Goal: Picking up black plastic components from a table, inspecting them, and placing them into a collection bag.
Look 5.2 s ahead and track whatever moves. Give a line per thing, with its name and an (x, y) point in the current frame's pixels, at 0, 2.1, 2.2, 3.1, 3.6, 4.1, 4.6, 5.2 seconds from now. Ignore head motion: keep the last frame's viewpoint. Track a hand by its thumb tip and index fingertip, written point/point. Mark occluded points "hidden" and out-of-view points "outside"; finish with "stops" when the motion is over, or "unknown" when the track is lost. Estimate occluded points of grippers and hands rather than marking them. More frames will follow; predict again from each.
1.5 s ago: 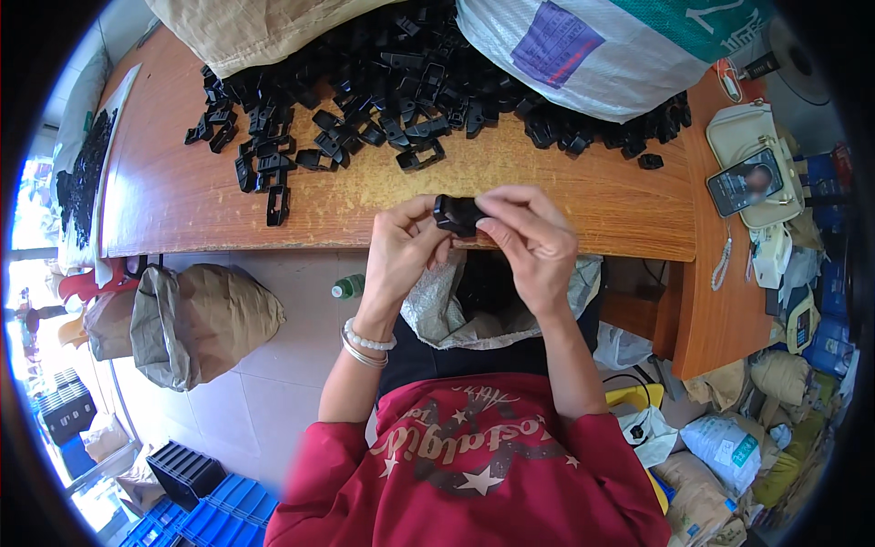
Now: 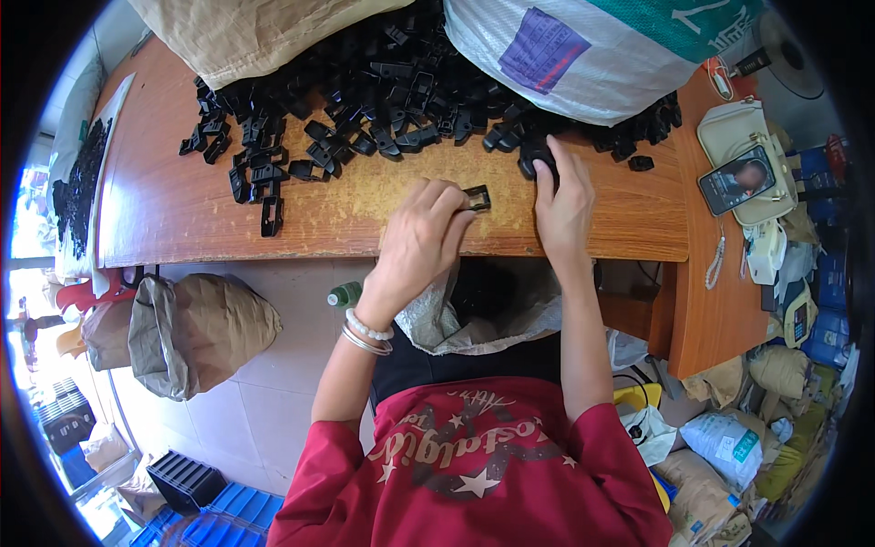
black plastic buckle frame: hidden (454, 191) (457, 193) (480, 222) hidden hidden hidden hidden
black plastic buckle insert: hidden (539, 173) (542, 172) (494, 219) hidden hidden hidden hidden
black plastic buckle frame: hidden hidden hidden (386, 142) (385, 138) (409, 174) (435, 218) (453, 226)
black plastic buckle insert: hidden (517, 169) (517, 169) (517, 169) (517, 169) (496, 181) (481, 185) (474, 227)
left hand: (467, 216)/(461, 206) (465, 204)/(446, 185) (468, 206)/(448, 185) (489, 238)/(490, 207) (413, 141)/(386, 125) (427, 180)/(415, 163) (445, 229)/(434, 200) (462, 241)/(463, 212)
right hand: (538, 164)/(548, 142) (541, 184)/(546, 154) (542, 182)/(549, 152) (503, 235)/(502, 205) (531, 206)/(530, 203) (513, 185)/(508, 164) (494, 198)/(495, 178) (484, 224)/(478, 212)

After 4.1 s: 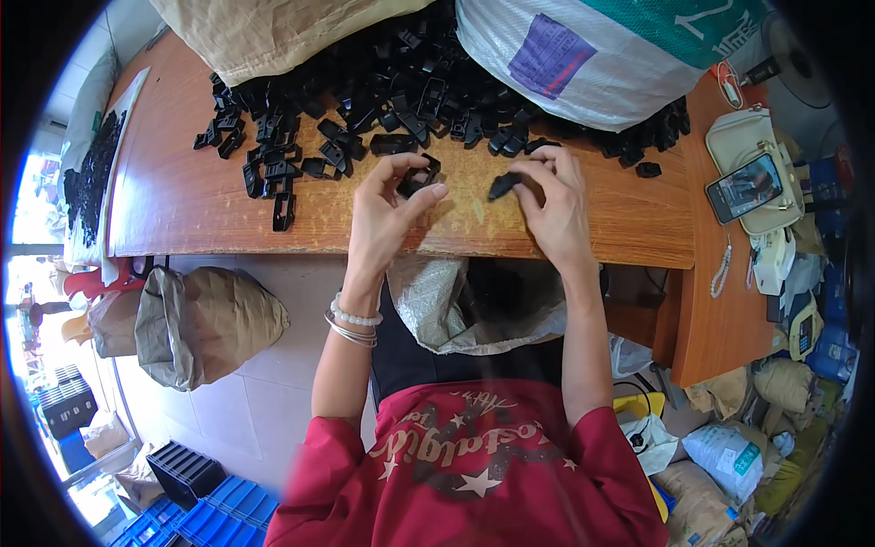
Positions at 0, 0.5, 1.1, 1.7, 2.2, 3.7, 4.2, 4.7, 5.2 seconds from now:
black plastic buckle frame: (418, 175) (444, 219) (460, 227) hidden hidden hidden hidden hidden hidden
black plastic buckle insert: (505, 185) (489, 188) (481, 228) hidden hidden hidden hidden hidden hidden
black plastic buckle frame: hidden (412, 173) (412, 173) (412, 171) (454, 212) hidden hidden hidden hidden
black plastic buckle insert: (543, 145) (543, 145) (543, 145) (543, 145) (504, 192) hidden hidden hidden hidden
black plastic buckle frame: (392, 144) (392, 144) (392, 144) (392, 144) (392, 144) (423, 180) (464, 214) (461, 217) hidden
black plastic buckle insert: hidden (512, 142) (512, 142) (512, 142) (512, 142) (509, 156) (499, 186) (480, 217) hidden
left hand: (436, 182)/(426, 165) (453, 230)/(443, 202) (469, 242)/(471, 213) (435, 182)/(415, 180) (452, 228)/(445, 196) (434, 194)/(417, 191) (466, 225)/(462, 199) (470, 230)/(473, 201) (430, 126)/(409, 141)
right hand: (521, 189)/(517, 168) (501, 201)/(503, 181) (491, 226)/(486, 214) (547, 186)/(544, 178) (518, 201)/(517, 176) (512, 172)/(515, 143) (510, 205)/(505, 176) (488, 227)/(482, 201) (509, 215)/(503, 205)

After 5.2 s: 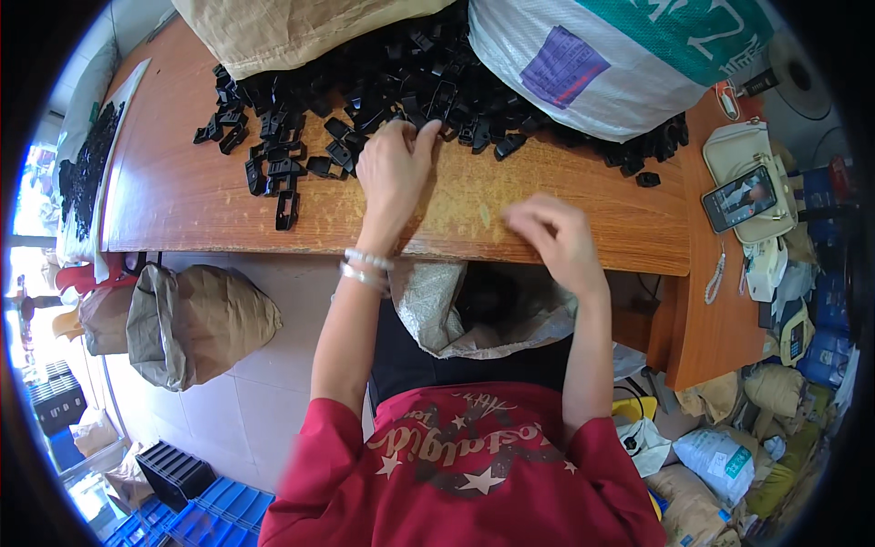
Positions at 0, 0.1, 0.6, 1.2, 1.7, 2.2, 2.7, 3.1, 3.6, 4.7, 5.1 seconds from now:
black plastic buckle frame: (417, 129) (420, 126) (443, 188) (464, 206) (485, 205) hidden hidden hidden hidden hidden hidden
black plastic buckle insert: (510, 145) (510, 145) (509, 151) (478, 206) (500, 206) hidden hidden hidden hidden hidden hidden
black plastic buckle frame: hidden hidden (443, 104) (443, 104) (443, 104) (441, 104) (454, 186) (464, 198) hidden hidden hidden
black plastic buckle insert: hidden hidden hidden (483, 134) (483, 134) (485, 134) (482, 187) (482, 199) hidden hidden hidden
black plastic buckle frame: hidden hidden hidden hidden hidden hidden (438, 129) (438, 129) (438, 129) (436, 196) (442, 202)
black plastic buckle insert: hidden hidden hidden hidden hidden hidden (503, 132) (503, 132) (503, 132) (487, 165) (456, 201)
left hand: (440, 129)/(419, 144) (437, 124)/(416, 140) (453, 197)/(433, 175) (468, 221)/(468, 200) (479, 209)/(482, 182) (445, 109)/(436, 114) (464, 198)/(452, 165) (470, 210)/(468, 188) (449, 162)/(449, 152) (442, 212)/(432, 182) (457, 215)/(455, 188)
right hand: (516, 220)/(510, 210) (519, 174)/(522, 162) (508, 160)/(522, 161) (493, 222)/(494, 207) (503, 221)/(498, 200) (498, 159)/(487, 139) (490, 207)/(499, 196) (491, 213)/(489, 197) (508, 245)/(497, 235) (491, 178)/(487, 154) (472, 209)/(459, 178)

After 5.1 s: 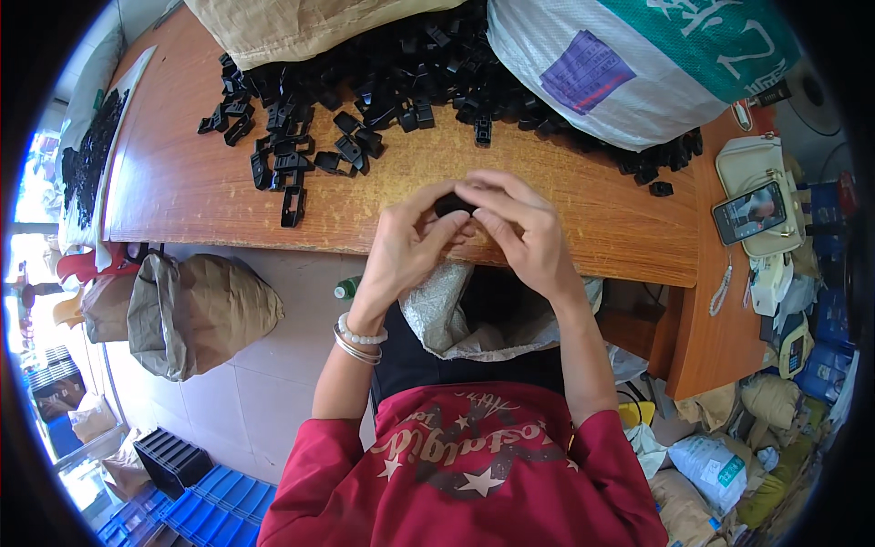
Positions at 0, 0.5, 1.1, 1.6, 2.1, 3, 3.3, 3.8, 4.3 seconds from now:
black plastic buckle frame: (424, 114) (418, 116) (428, 174) (456, 178) (466, 189) hidden hidden hidden hidden
black plastic buckle insert: (483, 131) (483, 131) (487, 152) (477, 184) (489, 195) hidden hidden hidden hidden
black plastic buckle frame: hidden hidden hidden hidden (460, 164) (450, 172) (436, 170) (422, 194) (445, 199)
black plastic buckle insert: hidden hidden (458, 125) (458, 125) (458, 125) (458, 125) (458, 136) (447, 186) (462, 200)
left hand: (464, 219)/(463, 189) (422, 123)/(419, 112) (428, 179)/(426, 152) (463, 190)/(463, 161) (466, 206)/(465, 174) (460, 192)/(434, 167) (438, 182)/(422, 168) (446, 210)/(430, 182) (456, 216)/(459, 170)
right hand: (480, 213)/(468, 181) (494, 234)/(487, 227) (497, 168)/(500, 141) (486, 205)/(487, 172) (507, 211)/(504, 185) (504, 208)/(495, 199) (463, 142)/(458, 124) (462, 199)/(462, 173) (472, 208)/(469, 179)

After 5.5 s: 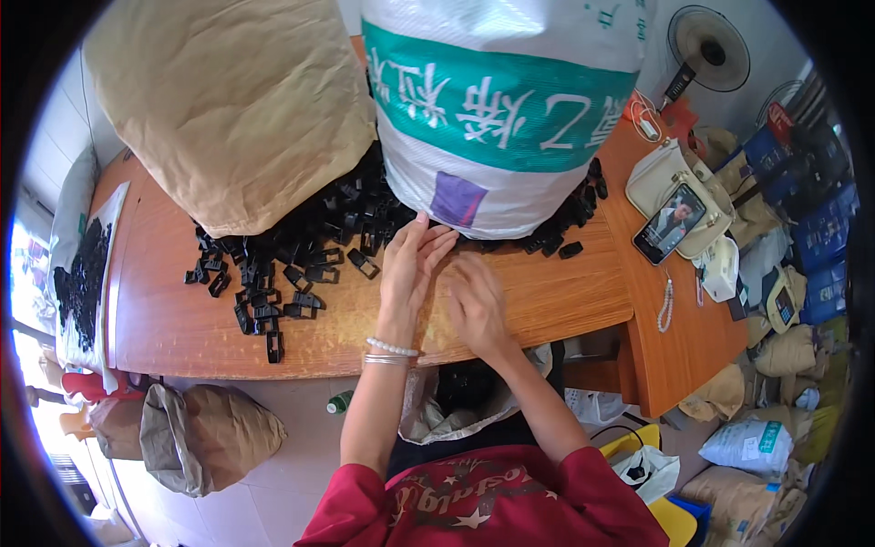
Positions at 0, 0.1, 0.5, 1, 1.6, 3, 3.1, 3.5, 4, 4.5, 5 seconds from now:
white and green woven sack: (499, 109) (499, 111) (495, 110) (508, 135) (515, 161) (521, 138) (522, 138) (515, 131) (515, 134) (509, 123) (509, 114)
left hand: (423, 213)/(439, 218) (433, 213)/(452, 225) (477, 215)/(482, 216) (487, 229)/(485, 234) (452, 234)/(438, 253) (409, 320)/(393, 292) (430, 312)/(409, 281) (611, 79)/(606, 16) (573, 31)/(553, 30) (537, 1)/(511, 9) outside
right hand: (450, 294)/(449, 276) (468, 282)/(497, 243) (455, 245)/(512, 214) (450, 248)/(525, 215) (439, 260)/(488, 220) (446, 252)/(488, 215) (444, 254)/(486, 214) (438, 266)/(478, 225) (446, 264)/(488, 222) (457, 263)/(521, 228) unknown

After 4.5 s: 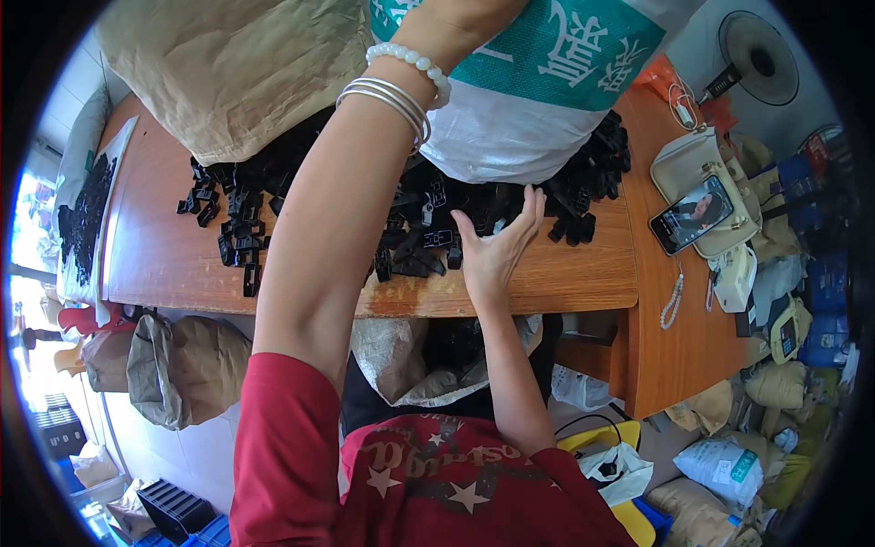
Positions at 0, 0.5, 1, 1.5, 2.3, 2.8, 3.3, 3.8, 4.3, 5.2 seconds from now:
black plastic buckle frame: hidden hidden hidden hidden hidden hidden hidden (296, 232) (372, 313) (432, 355)
black plastic buckle insert: hidden hidden hidden hidden hidden hidden (484, 303) (484, 303) (486, 302) (444, 357)
left hand: outside outside outside (489, 278)/(488, 207) (393, 277)/(351, 225) (331, 206)/(297, 176) (316, 260)/(314, 247) (290, 246)/(270, 234) (386, 329)/(372, 299) (425, 365)/(432, 330)

